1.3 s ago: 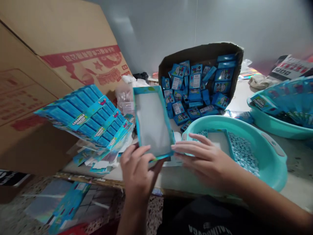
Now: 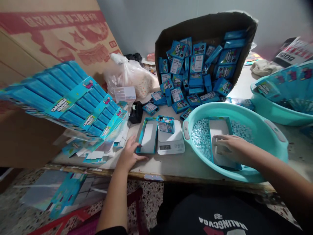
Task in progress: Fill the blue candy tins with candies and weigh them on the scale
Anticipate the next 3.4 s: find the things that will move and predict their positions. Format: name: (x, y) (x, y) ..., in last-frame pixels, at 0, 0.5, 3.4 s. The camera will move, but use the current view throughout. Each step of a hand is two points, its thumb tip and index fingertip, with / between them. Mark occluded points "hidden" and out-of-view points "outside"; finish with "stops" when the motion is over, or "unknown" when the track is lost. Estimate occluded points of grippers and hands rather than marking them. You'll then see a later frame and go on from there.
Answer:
blue candy tin: (166, 124) (165, 124) (149, 118)
left hand: (148, 154)/(140, 151) (163, 126)/(154, 115) (152, 124)/(147, 114)
right hand: (216, 149)/(214, 151) (230, 137)/(230, 131) (197, 123)/(200, 120)

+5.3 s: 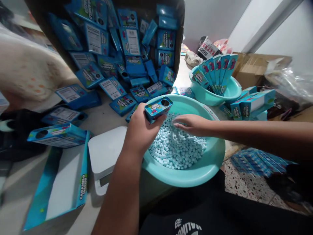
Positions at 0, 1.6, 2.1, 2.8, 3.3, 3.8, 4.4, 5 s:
blue candy tin: (158, 109) (154, 108) (148, 109) (147, 109) (174, 131) (171, 130) (172, 130) (170, 127)
handful of pale blue candies: hidden hidden hidden hidden (195, 103) (194, 108) (190, 110) hidden
left hand: (165, 116)/(154, 113) (159, 116)/(150, 113) (157, 114)/(147, 109) (156, 113)/(142, 106) (175, 139)/(169, 129) (175, 138)/(167, 128) (174, 138)/(166, 129) (173, 134)/(162, 125)

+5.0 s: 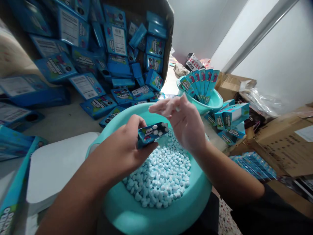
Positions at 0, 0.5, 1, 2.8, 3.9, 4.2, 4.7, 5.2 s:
blue candy tin: (153, 134) (144, 131) (138, 126) (134, 122) (154, 135) (152, 135) (151, 134) (141, 122)
handful of pale blue candies: hidden hidden hidden (162, 124) (177, 112) (175, 115) (168, 121) hidden
left hand: (156, 142)/(143, 131) (147, 138)/(138, 128) (144, 133)/(132, 122) (138, 128)/(127, 119) (154, 144)/(147, 131) (154, 144)/(148, 130) (154, 143)/(147, 129) (146, 131)/(134, 119)
right hand: (180, 94)/(167, 115) (154, 125)/(151, 127) (163, 122)/(148, 125) (163, 109)/(160, 113) (184, 91)/(176, 104) (184, 93)/(174, 106) (184, 89)/(169, 105) (144, 119)/(142, 114)

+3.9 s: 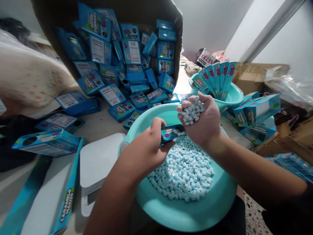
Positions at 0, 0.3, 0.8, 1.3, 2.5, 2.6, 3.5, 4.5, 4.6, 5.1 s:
blue candy tin: (172, 133) (170, 133) (169, 132) (160, 121) (155, 122) (156, 123) (46, 123) (88, 153) stops
handful of pale blue candies: (193, 110) (191, 112) (185, 119) hidden hidden hidden hidden hidden hidden hidden
left hand: (172, 142)/(165, 130) (172, 141)/(166, 128) (172, 140)/(165, 128) (164, 129)/(153, 119) (162, 128)/(150, 118) (162, 129)/(152, 118) (88, 123)/(30, 110) unknown
right hand: (199, 89)/(192, 102) (199, 90)/(190, 104) (199, 87)/(185, 103) (163, 118)/(161, 114) (171, 128)/(154, 114) (173, 129)/(154, 114) (168, 152)/(162, 141) (128, 140)/(121, 113) (129, 140)/(121, 113) (119, 107)/(117, 78)

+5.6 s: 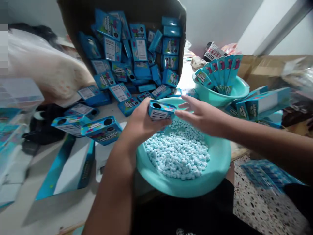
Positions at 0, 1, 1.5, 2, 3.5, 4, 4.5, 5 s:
blue candy tin: (162, 112) (153, 108) (156, 105) (156, 108) (157, 106) (157, 106) (146, 99) (164, 116)
left hand: (172, 122)/(159, 110) (166, 116)/(151, 108) (167, 112)/(154, 96) (165, 118)/(153, 106) (165, 115)/(153, 107) (164, 113)/(153, 105) (160, 105)/(141, 97) (172, 127)/(164, 116)

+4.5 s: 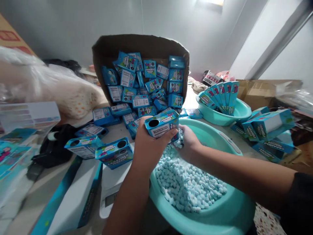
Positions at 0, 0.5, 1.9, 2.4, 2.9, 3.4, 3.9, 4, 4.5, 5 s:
blue candy tin: (163, 124) (178, 139) (179, 146) (178, 146) (178, 143) (177, 143) (178, 144) (177, 144) (170, 135) (170, 139)
handful of pale blue candies: hidden (194, 117) (185, 128) (184, 133) (182, 135) (183, 138) (181, 142) hidden hidden hidden
left hand: (176, 129)/(158, 122) (187, 151)/(178, 139) (186, 156)/(185, 135) (186, 155)/(185, 134) (184, 153)/(183, 131) (183, 150)/(183, 132) (183, 152)/(181, 136) (183, 152)/(182, 136) (179, 142)/(169, 128) (177, 144)/(171, 133)

